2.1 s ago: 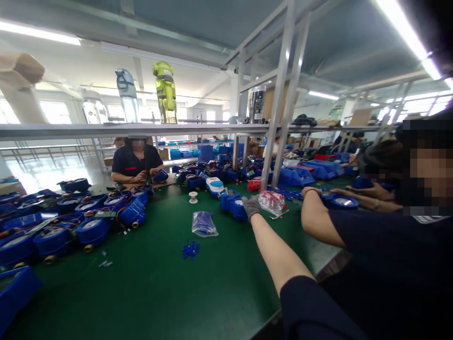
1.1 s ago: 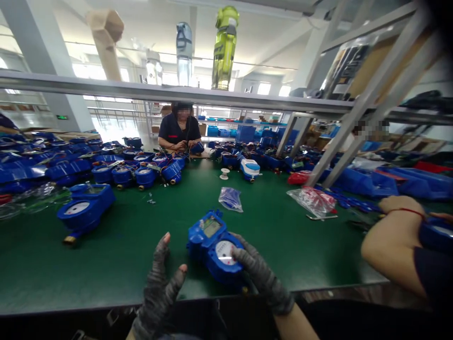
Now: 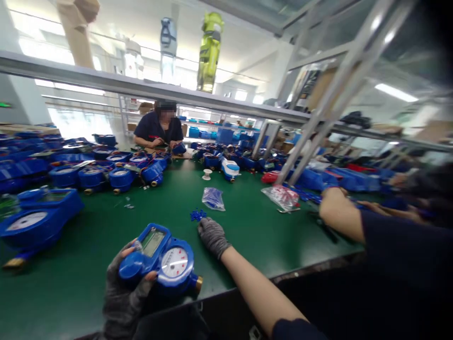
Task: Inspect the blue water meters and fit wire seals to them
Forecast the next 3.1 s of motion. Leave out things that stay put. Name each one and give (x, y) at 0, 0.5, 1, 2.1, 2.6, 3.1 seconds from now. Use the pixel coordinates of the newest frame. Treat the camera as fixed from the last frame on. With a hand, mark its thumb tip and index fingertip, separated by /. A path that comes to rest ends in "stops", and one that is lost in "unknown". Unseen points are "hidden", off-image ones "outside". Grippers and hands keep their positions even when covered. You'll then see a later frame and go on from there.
blue water meter with white dial and LCD: (161, 263) hidden hidden (161, 254) (166, 254) (166, 252)
right hand: (200, 227)/(199, 226) (200, 229)/(200, 228) (192, 227)/(190, 226) (175, 249)/(175, 242) (207, 216)/(204, 216) (205, 215)/(203, 216)

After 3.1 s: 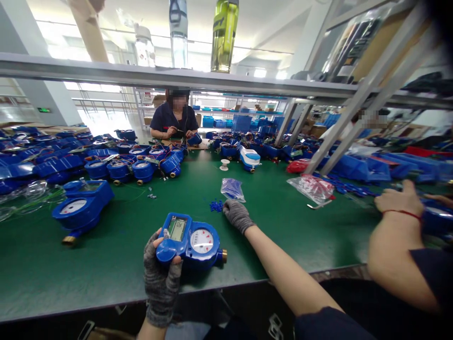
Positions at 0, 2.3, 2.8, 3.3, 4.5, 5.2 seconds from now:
blue water meter with white dial and LCD: (190, 242) (211, 231) (207, 227) (206, 227) (205, 228) (186, 232)
left hand: (177, 256)/(161, 241) (222, 255)/(219, 236) (211, 248)/(197, 225) (210, 247)/(196, 226) (210, 248)/(196, 228) (173, 241)/(167, 226)

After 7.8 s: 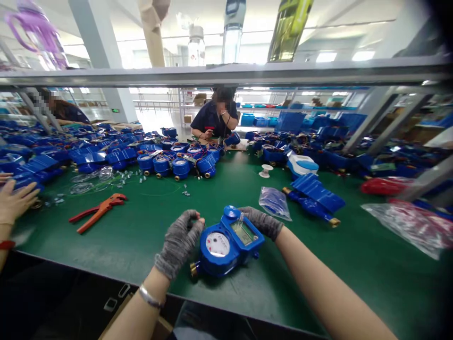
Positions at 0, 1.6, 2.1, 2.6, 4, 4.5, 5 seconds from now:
thin green wire with small plastic seal: (197, 222) (221, 321) (239, 335) outside (318, 287) (321, 289) (307, 281)
left hand: (200, 218)/(199, 215) (209, 321)/(217, 319) outside/(238, 321) outside/(234, 325) (174, 289)/(172, 270) (174, 285)/(174, 271) (186, 292)/(181, 277)

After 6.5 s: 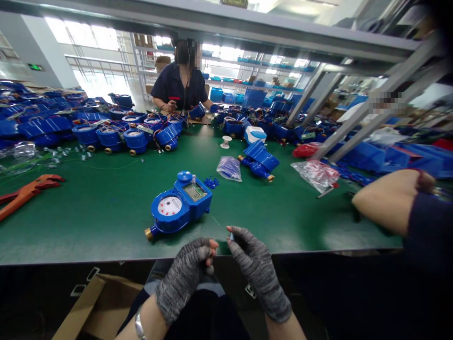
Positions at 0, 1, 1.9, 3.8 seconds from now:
thin green wire with small plastic seal: (228, 235) (229, 230) (222, 240) (216, 231)
left hand: (214, 250)/(217, 248) (218, 230)/(217, 233) (215, 234)/(213, 231) (215, 226)/(215, 230)
right hand: (231, 241)/(228, 228) (231, 235)/(229, 224) (223, 245)/(224, 234) (218, 244)/(219, 231)

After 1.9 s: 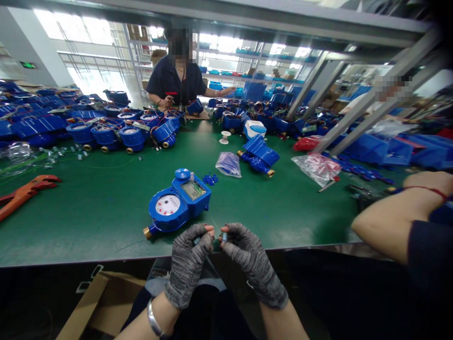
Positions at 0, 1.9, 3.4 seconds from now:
thin green wire with small plastic seal: (221, 237) (214, 228) (213, 224)
left hand: (213, 232)/(212, 228) (214, 223)/(214, 227) (215, 217)/(217, 230)
right hand: (222, 242)/(223, 231) (217, 241)/(218, 228) (220, 222)/(212, 231)

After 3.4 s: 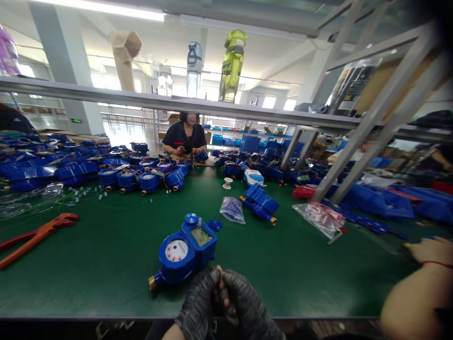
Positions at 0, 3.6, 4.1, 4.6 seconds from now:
thin green wire with small plastic seal: (219, 277) hidden hidden (177, 305)

